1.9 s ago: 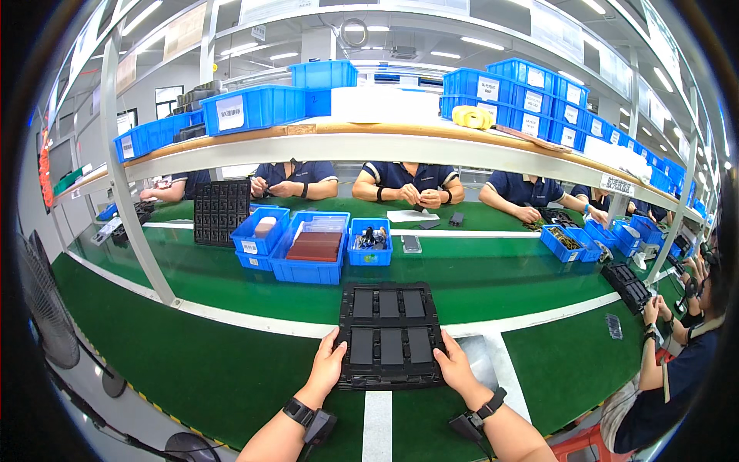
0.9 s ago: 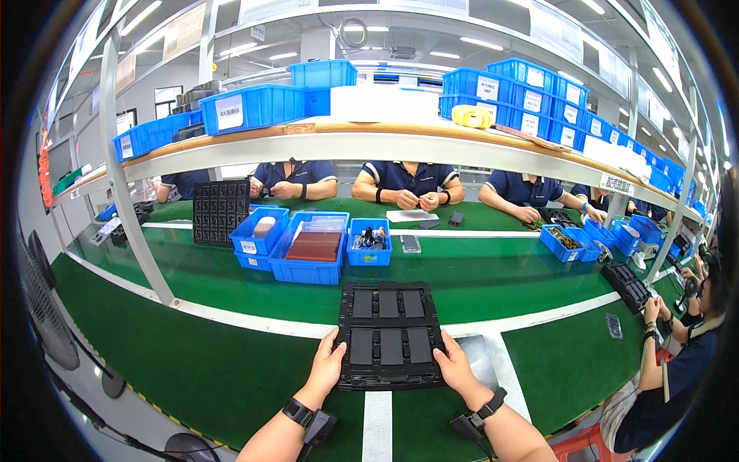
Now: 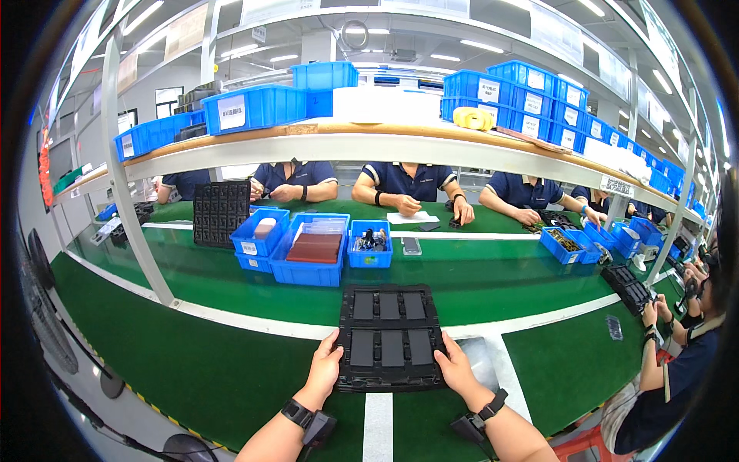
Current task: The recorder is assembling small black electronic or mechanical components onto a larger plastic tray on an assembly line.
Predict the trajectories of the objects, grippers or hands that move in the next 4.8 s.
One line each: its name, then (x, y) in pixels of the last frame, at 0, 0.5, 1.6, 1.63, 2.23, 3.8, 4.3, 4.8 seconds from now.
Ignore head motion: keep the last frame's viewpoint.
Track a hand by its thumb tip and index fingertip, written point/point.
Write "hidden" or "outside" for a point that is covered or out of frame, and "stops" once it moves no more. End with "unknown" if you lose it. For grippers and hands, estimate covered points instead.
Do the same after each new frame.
right hand: (436, 353)/(444, 331) (436, 354)/(443, 334) (424, 352)/(434, 332) (424, 353)/(434, 332) (433, 354)/(441, 334) (637, 325)/(648, 295) (651, 321)/(661, 284) (643, 351)/(648, 311)

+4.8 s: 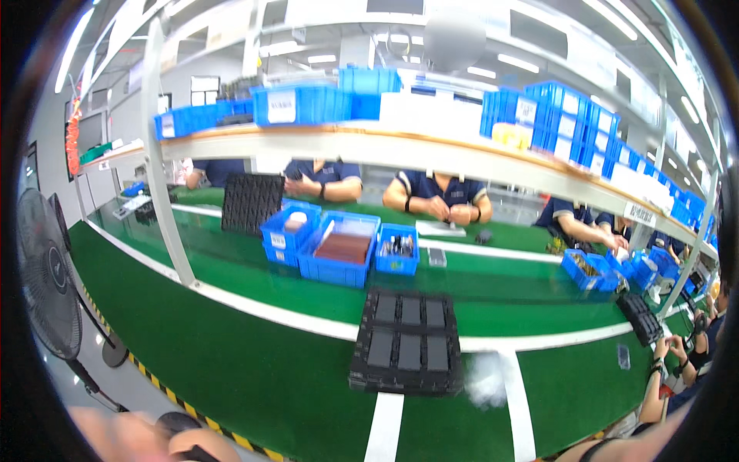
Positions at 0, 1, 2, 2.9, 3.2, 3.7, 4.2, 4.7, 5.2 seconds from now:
right hand: (649, 378)/(658, 339) (468, 330)/(466, 325) (444, 356)/(456, 337) stops

